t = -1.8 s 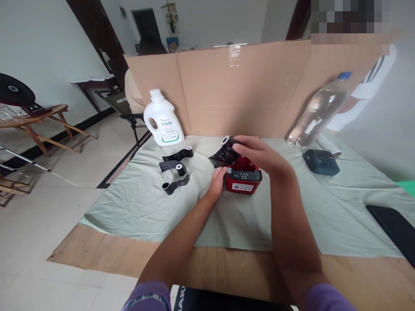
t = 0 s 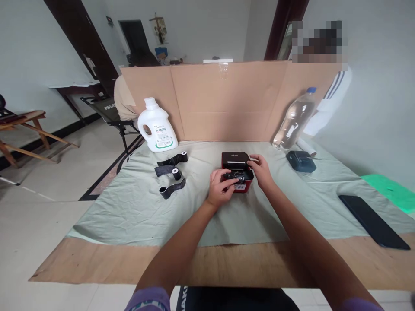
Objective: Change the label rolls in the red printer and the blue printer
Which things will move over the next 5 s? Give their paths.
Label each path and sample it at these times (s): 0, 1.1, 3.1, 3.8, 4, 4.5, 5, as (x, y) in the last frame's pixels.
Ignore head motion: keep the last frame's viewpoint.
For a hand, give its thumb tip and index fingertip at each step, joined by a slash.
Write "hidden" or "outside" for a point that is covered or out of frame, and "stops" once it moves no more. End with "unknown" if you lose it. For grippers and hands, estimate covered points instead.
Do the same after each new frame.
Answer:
red label printer: (237, 172) (235, 171) (234, 168) (165, 152) stops
black label roll: (180, 158) (162, 152) (151, 189) stops
left hand: (232, 183)/(238, 181) (164, 150)/(164, 146) (221, 168)/(222, 157) (155, 153)/(160, 147) (155, 153)/(159, 150) (209, 180)/(213, 171) (252, 224)/(255, 207)
right hand: (248, 160)/(249, 157) (249, 166)/(247, 160) (238, 183)/(238, 165) unknown

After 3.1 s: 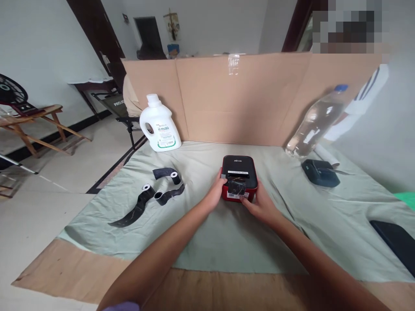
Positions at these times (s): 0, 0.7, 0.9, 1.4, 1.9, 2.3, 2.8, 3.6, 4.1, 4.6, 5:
red label printer: (239, 178) (166, 154) stops
blue label printer: (320, 173) (320, 173) (320, 173) (320, 173) (320, 174) (315, 178) (244, 186) (241, 188) stops
left hand: (224, 178)/(227, 164) (155, 154)/(160, 148) (154, 154)/(160, 151) (209, 191)/(215, 179) (256, 250)/(262, 227) (256, 251)/(261, 227) (256, 254)/(262, 230) (246, 234)/(251, 230) (233, 206)/(230, 192) (235, 210)/(229, 189) (229, 183)/(224, 171)

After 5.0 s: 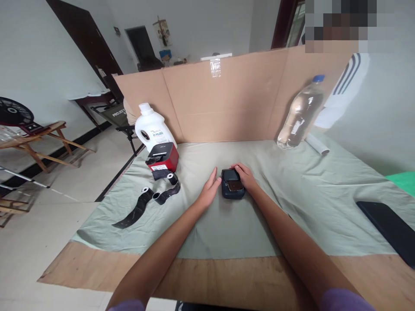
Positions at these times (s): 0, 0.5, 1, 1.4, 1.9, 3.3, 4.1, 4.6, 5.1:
black label roll: hidden hidden hidden hidden hidden hidden (233, 176) (234, 172) (158, 203)
left hand: (220, 179)/(217, 168) (218, 182)/(221, 173) (221, 186)/(220, 175) (218, 196)/(222, 176) (218, 197)/(222, 177) (220, 191)/(219, 172) (226, 171)/(230, 168) (231, 176)/(236, 171) (163, 206)/(156, 201)

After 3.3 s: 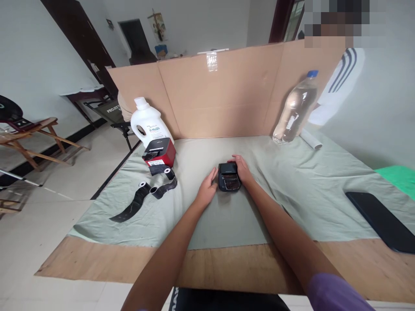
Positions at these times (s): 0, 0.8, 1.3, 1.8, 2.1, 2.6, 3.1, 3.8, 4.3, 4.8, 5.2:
black label roll: (169, 173) (169, 173) (169, 173) (169, 173) (169, 173) (164, 171) (215, 167) (228, 160) (226, 162) (229, 158) (228, 164)
black label roll: hidden (229, 170) (230, 165) (155, 196) (154, 199) stops
left hand: (216, 185)/(216, 166) (222, 165)/(226, 162) (227, 169)/(232, 164) (160, 199)/(153, 195) (150, 203)/(146, 197) (171, 172)/(167, 170) (214, 160)/(212, 160) (230, 145)/(232, 154) (228, 156)/(224, 160) (228, 162)/(225, 154) (233, 181)/(221, 170)

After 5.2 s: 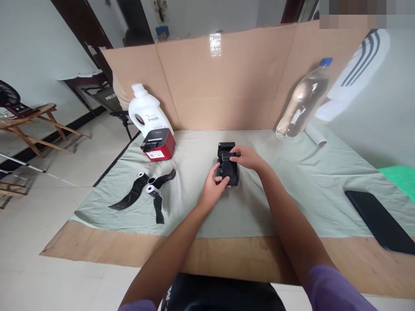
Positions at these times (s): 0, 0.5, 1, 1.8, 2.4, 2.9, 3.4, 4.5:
blue label printer: (228, 167) (228, 167) (228, 167) (225, 166) (224, 173) (226, 172) (229, 172) (306, 157)
black label roll: (228, 159) (227, 165) (226, 165) (225, 168) hidden hidden hidden hidden
left hand: (232, 177)/(220, 165) (232, 179)/(223, 168) (229, 178)/(225, 169) (230, 180)/(231, 177) (229, 185)/(236, 186) (212, 171)/(215, 162) unknown
right hand: (231, 159)/(230, 158) (229, 162)/(226, 159) (229, 164)/(226, 159) (229, 153)/(233, 150) (229, 161)/(231, 157) (228, 166)/(227, 158) (234, 187)/(232, 165) (307, 168)/(312, 157)

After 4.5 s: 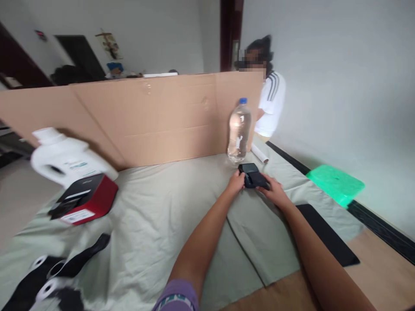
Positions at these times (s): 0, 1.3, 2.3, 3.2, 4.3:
red label printer: (86, 200) (92, 201) (169, 208) (172, 211) (173, 207)
left hand: (244, 174)/(246, 174) (71, 203)/(77, 190) (142, 223)/(145, 202) (151, 219)/(148, 204) (146, 218)/(151, 204)
right hand: (256, 187)/(258, 174) (88, 222)/(102, 186) (164, 235)/(178, 199) (167, 236)/(182, 200) (175, 197)/(170, 197)

